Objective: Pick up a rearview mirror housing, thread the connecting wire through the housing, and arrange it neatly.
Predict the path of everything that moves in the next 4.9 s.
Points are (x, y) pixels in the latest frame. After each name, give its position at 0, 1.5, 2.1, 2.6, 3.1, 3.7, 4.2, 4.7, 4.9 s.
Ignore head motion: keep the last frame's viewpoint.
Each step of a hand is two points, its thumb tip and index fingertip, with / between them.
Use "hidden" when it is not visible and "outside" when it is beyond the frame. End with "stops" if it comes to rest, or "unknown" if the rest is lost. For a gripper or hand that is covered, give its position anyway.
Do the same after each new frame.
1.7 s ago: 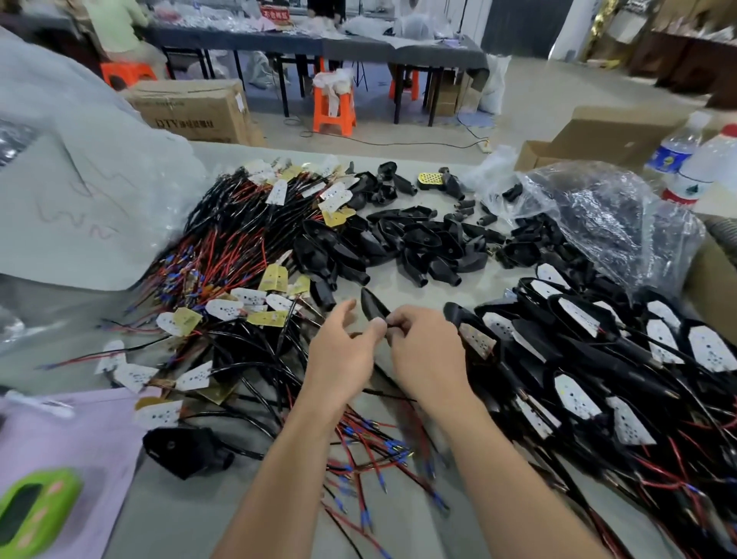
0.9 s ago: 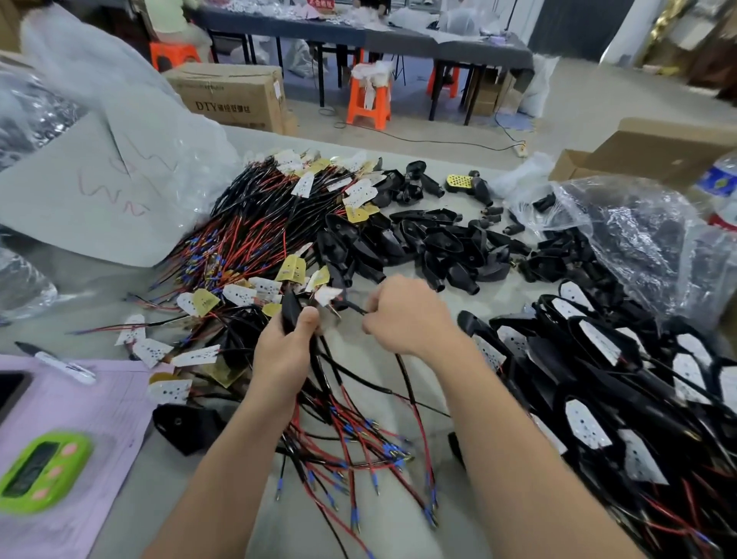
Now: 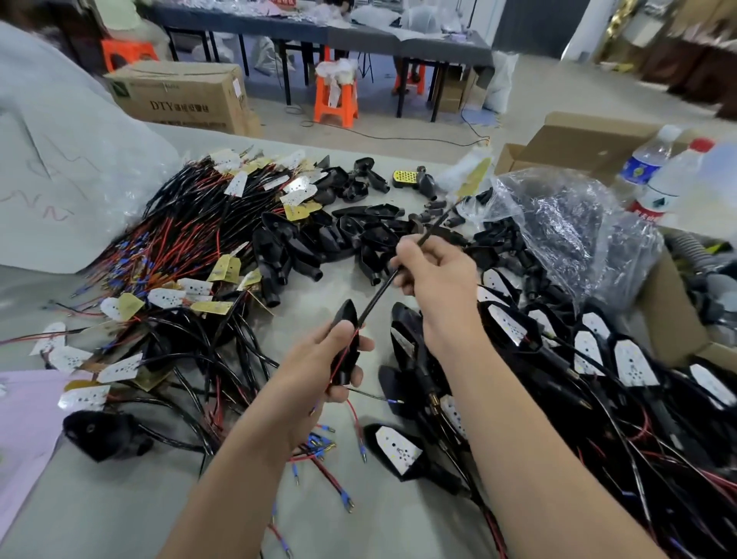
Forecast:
black plastic mirror housing: (344, 340) (330, 350) (334, 354) (335, 354) (332, 354) (334, 359) (326, 352) (337, 339) (328, 363)
black and red wire with LED board: (403, 265) (411, 271) (418, 274) (428, 265) (418, 283) (420, 290) (417, 272) (380, 311) (358, 314)
left hand: (345, 324)/(363, 331) (342, 338)/(352, 334) (347, 350)/(355, 339) (351, 355)/(356, 336) (341, 353)/(352, 338) (327, 338)/(357, 350) (326, 337)/(344, 335) (325, 323)/(363, 333) (335, 326)/(357, 352)
right hand: (401, 250)/(398, 247) (375, 298)/(375, 301) (384, 289)/(383, 289) (380, 311)/(377, 310) (376, 302)/(377, 303) (381, 304)/(376, 308) (372, 314)/(373, 315) (332, 363)/(339, 365) (325, 370)/(342, 362)

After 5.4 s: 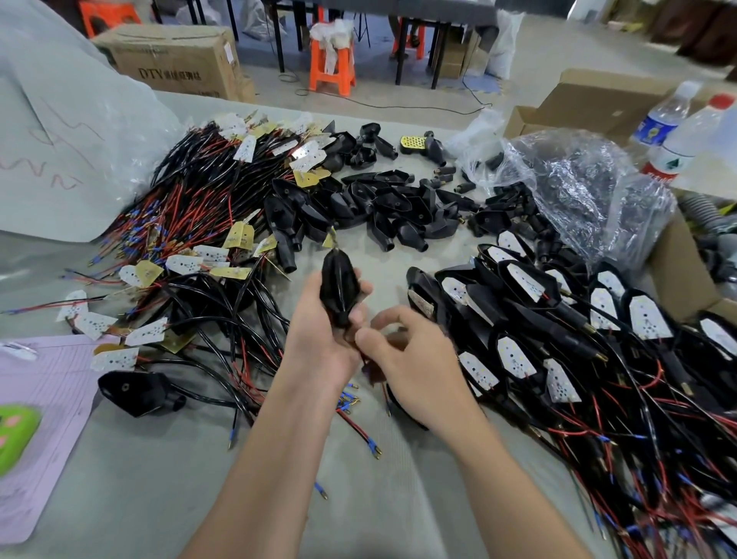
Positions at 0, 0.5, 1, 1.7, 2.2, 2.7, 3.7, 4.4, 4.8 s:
black plastic mirror housing: (339, 288) (284, 246) (333, 262) (295, 276) (313, 290) (308, 281) (346, 354) (418, 416) (383, 423)
black and red wire with LED board: (359, 343) (376, 299) (376, 310) (348, 308) (436, 351) (436, 350) (390, 264) (350, 297) (348, 312)
left hand: (331, 270)/(362, 277) (264, 240)/(308, 230) (313, 253)/(344, 240) (277, 271)/(308, 256) (308, 292)/(326, 269) (312, 291)/(317, 288) (343, 359)/(345, 342) (338, 222)/(361, 220) (316, 186)/(324, 187)
right hand: (360, 336)/(370, 336) (475, 340)/(469, 347) (385, 318)/(380, 290) (357, 307)/(341, 278) (318, 287)/(326, 272) (333, 298)/(319, 301) (390, 232)/(370, 223) (351, 320)/(339, 333) (357, 355)/(353, 380)

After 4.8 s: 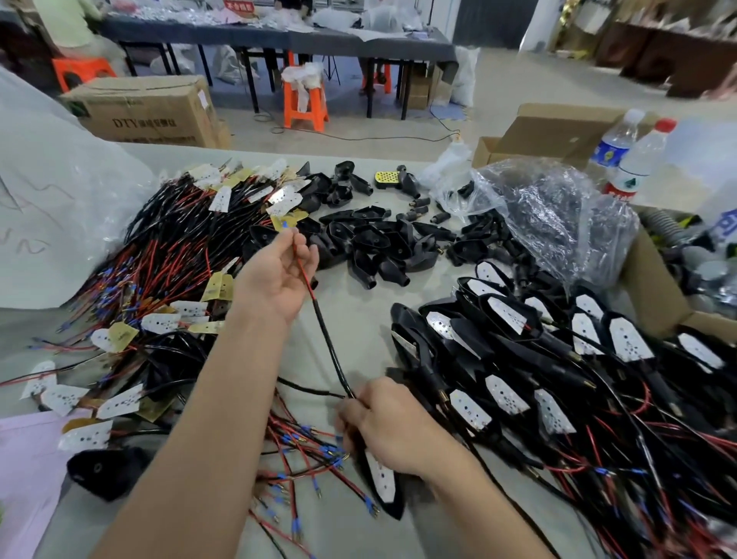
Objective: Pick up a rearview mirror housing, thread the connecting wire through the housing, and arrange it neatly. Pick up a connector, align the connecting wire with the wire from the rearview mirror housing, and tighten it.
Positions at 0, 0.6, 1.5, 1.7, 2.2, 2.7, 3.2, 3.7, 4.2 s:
black and red wire with LED board: (335, 361) (341, 382) (341, 406) (342, 403) (343, 408) (325, 412) (337, 416) (336, 415) (337, 402)
black connector with threaded metal tip: hidden hidden hidden hidden (380, 287) (395, 294) (397, 294) (390, 300) (384, 304)
left hand: (294, 235)/(302, 236) (343, 273)/(347, 266) (351, 313)/(357, 310) (347, 310)/(352, 307) (355, 304)/(358, 299) (333, 310)/(335, 308) (354, 316)/(355, 317) (360, 319)/(360, 319) (361, 344)/(358, 329)
right hand: (348, 406)/(346, 433) (465, 241)/(448, 248) (508, 269)/(509, 280) (500, 256)/(485, 256) (384, 274)/(387, 283) (395, 310)/(388, 290) (397, 287)/(395, 289) (394, 289)/(386, 297) (386, 293)/(382, 302)

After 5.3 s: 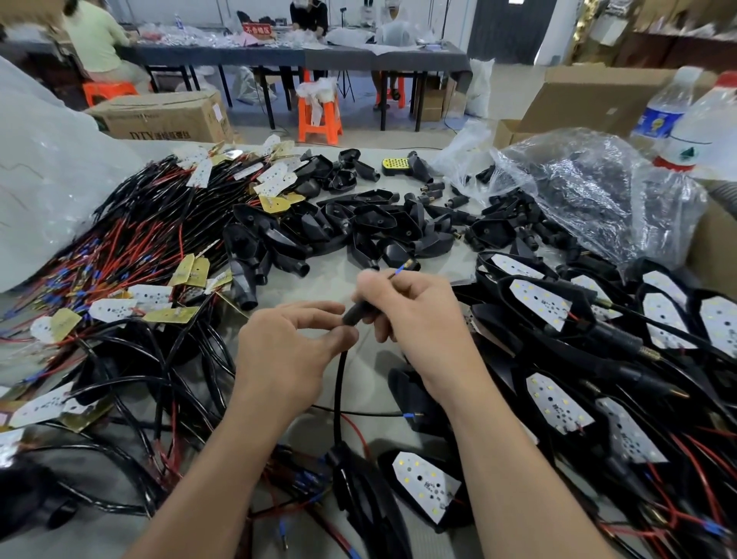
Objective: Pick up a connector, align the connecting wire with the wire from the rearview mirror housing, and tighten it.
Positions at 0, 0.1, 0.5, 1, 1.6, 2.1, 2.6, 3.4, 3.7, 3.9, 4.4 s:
black and red wire with LED board: (337, 403) (338, 402) (323, 404) (327, 396) (350, 389) (355, 392) (357, 392) (357, 398) (352, 397) stops
black connector with threaded metal tip: (363, 309) (368, 307) (363, 313) (373, 306) (388, 301) (390, 305) (389, 300) (381, 299) (375, 293) (384, 290) (376, 303)
left hand: (356, 329)/(350, 332) (362, 332)/(355, 331) (338, 309)/(358, 320) (280, 276)/(291, 280) (340, 338)/(343, 342) (346, 319)/(349, 320) (344, 318)/(344, 297) (345, 309)/(355, 314) (343, 301)/(351, 301) (351, 316)/(363, 322) (364, 321)/(374, 316)
right hand: (362, 275)/(357, 306) (381, 264)/(358, 302) (374, 271)/(349, 301) (388, 276)/(367, 292) (407, 265)/(378, 283) (403, 268)/(379, 292) (406, 265)/(381, 289) (395, 263)/(383, 283) (386, 266)/(375, 280) (392, 263)/(386, 272) (378, 276)/(371, 289)

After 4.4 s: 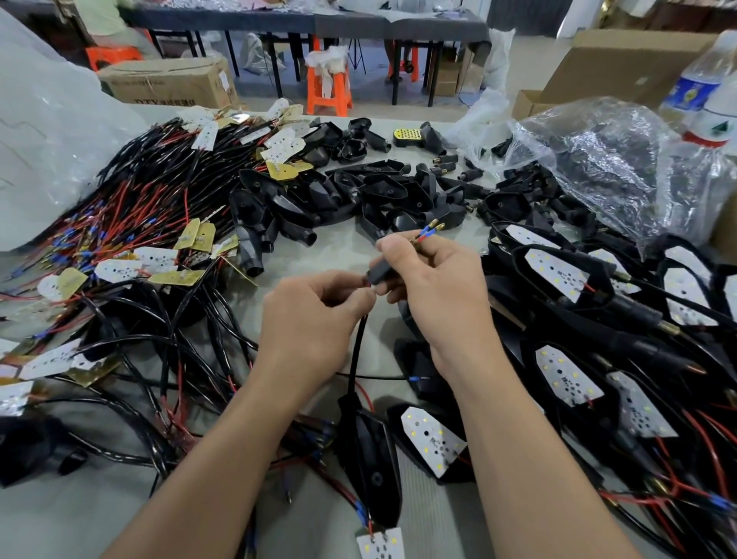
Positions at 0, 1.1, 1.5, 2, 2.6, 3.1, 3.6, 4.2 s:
black plastic mirror housing: (370, 463) (371, 460) (370, 461) (370, 460) (392, 468) (347, 387) (317, 362) (336, 309)
black and red wire with LED board: (354, 363) (351, 367) (350, 363) (364, 364) (411, 299) (459, 229) stops
black connector with threaded metal tip: (383, 270) (380, 283) (384, 286) (387, 307) (392, 342) (405, 256) (405, 256) (400, 268)
left hand: (370, 288)/(381, 283) (378, 296)/(378, 290) (374, 300)/(378, 308) (377, 322)/(384, 329) (382, 359)/(398, 375) (366, 318)/(392, 314) (360, 349)/(385, 329) (358, 324)/(372, 303)
right hand: (387, 242)/(379, 255) (418, 242)/(393, 253) (417, 240)/(406, 246) (423, 234)/(414, 243) (446, 216)/(416, 241) (425, 234)/(432, 236) (423, 232)/(411, 245) (407, 229)/(395, 272)

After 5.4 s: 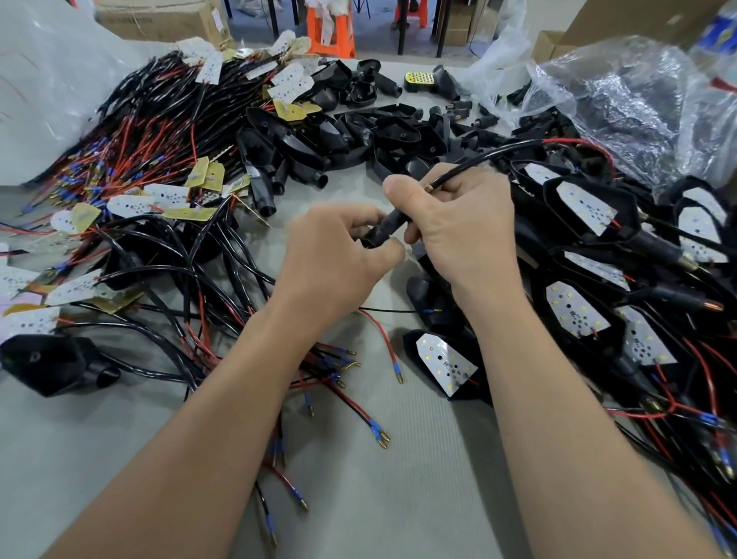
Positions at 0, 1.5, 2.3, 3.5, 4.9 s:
black plastic mirror housing: (364, 239) (347, 233) (352, 218) (292, 187) (361, 176)
black and red wire with LED board: (478, 159) (481, 157) (475, 171) (443, 142) (483, 170)
black connector with threaded metal tip: (391, 224) (393, 196) (397, 194) (347, 166) (432, 171)
left hand: (395, 243)/(399, 239) (357, 180)/(372, 223) (345, 180)/(349, 191) (278, 163)/(291, 178) (357, 161)/(367, 168)
right hand: (391, 175)/(408, 212) (403, 185)/(407, 189) (393, 191)/(396, 198) (388, 146)/(416, 209) (478, 171)/(455, 165)

